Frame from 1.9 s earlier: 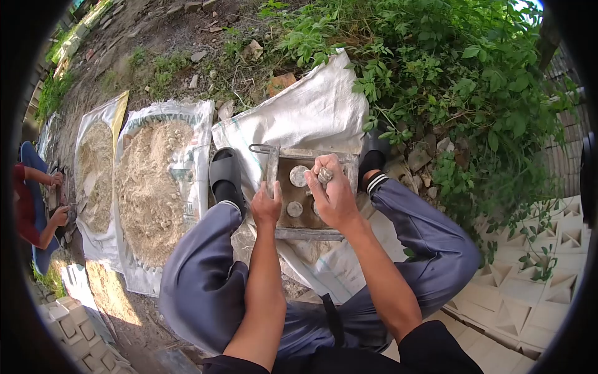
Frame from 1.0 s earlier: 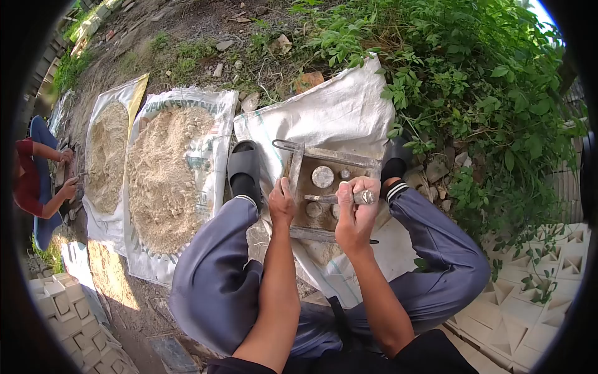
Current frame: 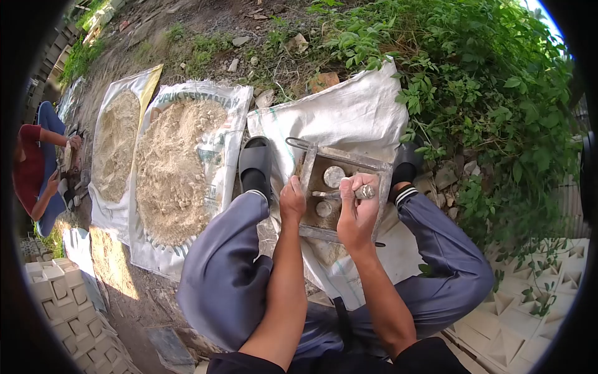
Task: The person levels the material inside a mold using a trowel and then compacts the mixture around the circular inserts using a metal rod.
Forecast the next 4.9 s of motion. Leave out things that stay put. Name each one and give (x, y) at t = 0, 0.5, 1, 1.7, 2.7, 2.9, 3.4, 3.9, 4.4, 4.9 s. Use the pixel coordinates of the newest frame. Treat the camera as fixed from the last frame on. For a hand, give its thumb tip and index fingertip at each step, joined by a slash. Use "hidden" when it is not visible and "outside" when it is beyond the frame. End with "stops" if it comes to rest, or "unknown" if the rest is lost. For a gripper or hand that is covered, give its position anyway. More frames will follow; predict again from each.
metal tamping rod with flat head: (344, 194) (346, 192) (364, 193) (363, 218) (363, 243) (356, 238) (359, 239) (360, 239) (353, 241) (351, 245)
right hand: (343, 189)/(352, 193) (346, 179)/(355, 183) (371, 182)/(374, 178) (370, 213)/(376, 209) (360, 246)/(366, 240) (348, 246)/(354, 239) (355, 245)/(362, 239) (361, 243)/(362, 238) (351, 246)/(357, 239) (349, 251)/(355, 245)

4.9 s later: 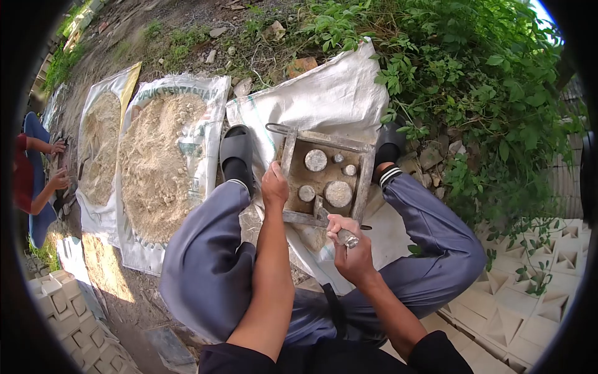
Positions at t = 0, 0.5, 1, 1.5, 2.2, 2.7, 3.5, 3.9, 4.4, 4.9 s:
metal tamping rod with flat head: (334, 227) (331, 226) (331, 224) (331, 229) (351, 227) (404, 194) (393, 164) stops
left hand: (275, 163)/(278, 163) (275, 164)/(279, 165) (276, 163)/(279, 164) (275, 164)/(278, 165) (274, 165)/(277, 164) (283, 158)/(277, 154) (316, 205)/(318, 186) (319, 192)/(321, 188) (307, 203)/(297, 180) (307, 206)/(283, 183)
right hand: (333, 233)/(337, 227) (328, 232)/(331, 224) (329, 232)/(332, 223) (331, 237)/(334, 228) (348, 233)/(353, 227) (401, 196)/(405, 185) (387, 156)/(393, 149) (389, 153)/(395, 144) (385, 156)/(392, 144) (388, 152)/(397, 138)

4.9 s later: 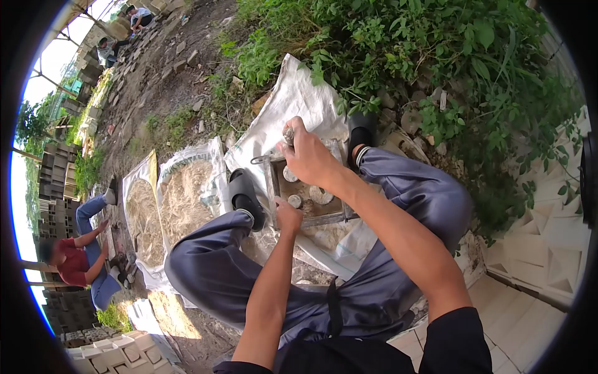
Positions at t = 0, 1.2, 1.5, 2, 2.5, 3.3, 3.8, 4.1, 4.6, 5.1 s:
left hand: (295, 212)/(270, 200) (306, 202)/(293, 184) (307, 194)/(278, 168) (306, 202)/(282, 180) (342, 225)/(342, 212) (317, 223)/(312, 209) (309, 204)/(293, 196) (303, 205)/(288, 194) (302, 205)/(288, 191) (300, 180)/(286, 164)
right hand: (281, 144)/(290, 129) (278, 143)/(286, 125) (280, 143)/(288, 129) (285, 136)/(293, 123) (287, 135)/(297, 121) (283, 138)/(293, 122) (281, 140)/(290, 124) (280, 139)/(290, 124) (281, 138)/(290, 122) (292, 131)/(301, 123)

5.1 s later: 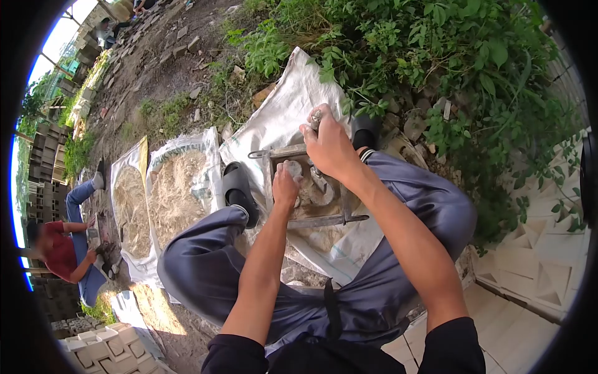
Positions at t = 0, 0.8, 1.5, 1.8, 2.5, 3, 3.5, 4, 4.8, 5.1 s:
metal tamping rod with flat head: (316, 146) (333, 132) (305, 165) (297, 179) (277, 192) (281, 185) (292, 201) (298, 202) (302, 205) (301, 207)
left hand: (301, 179)/(286, 161) (314, 166)/(310, 157) (276, 184)/(256, 179) (268, 185)/(267, 186) (267, 182)/(271, 189) (266, 183)/(270, 189) (265, 183)/(269, 187) (271, 185)/(269, 188) (272, 184)/(263, 182) (271, 184)/(262, 182)
right hand: (305, 128)/(315, 121) (324, 108)/(338, 102) (283, 143)/(295, 145) (274, 153)/(289, 177) (275, 186)/(274, 186) (285, 165)/(290, 161) (291, 204)/(287, 196) (296, 204)/(295, 201) (301, 207)/(302, 205) (298, 208)/(300, 205)

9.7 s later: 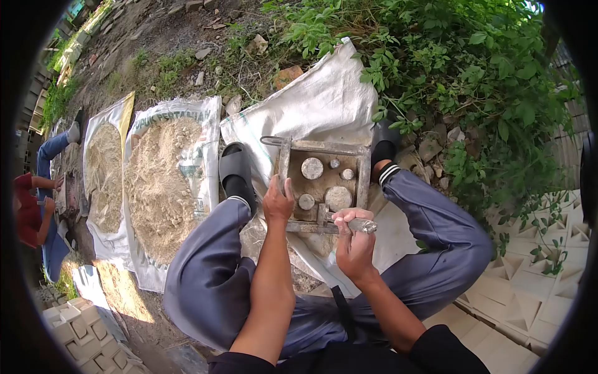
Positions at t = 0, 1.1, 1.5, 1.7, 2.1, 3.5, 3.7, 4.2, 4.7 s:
metal tamping rod with flat head: (345, 221) (346, 219) (342, 227) (343, 226) (342, 223) (335, 228) (335, 229) stops
right hand: (339, 222)/(345, 216) (338, 224)/(344, 218) (335, 229)/(341, 223) (335, 229)/(340, 222) (338, 230)/(343, 225) (334, 235)/(337, 230) (333, 233)/(333, 229) (332, 235)/(334, 229) (334, 237)/(337, 232)

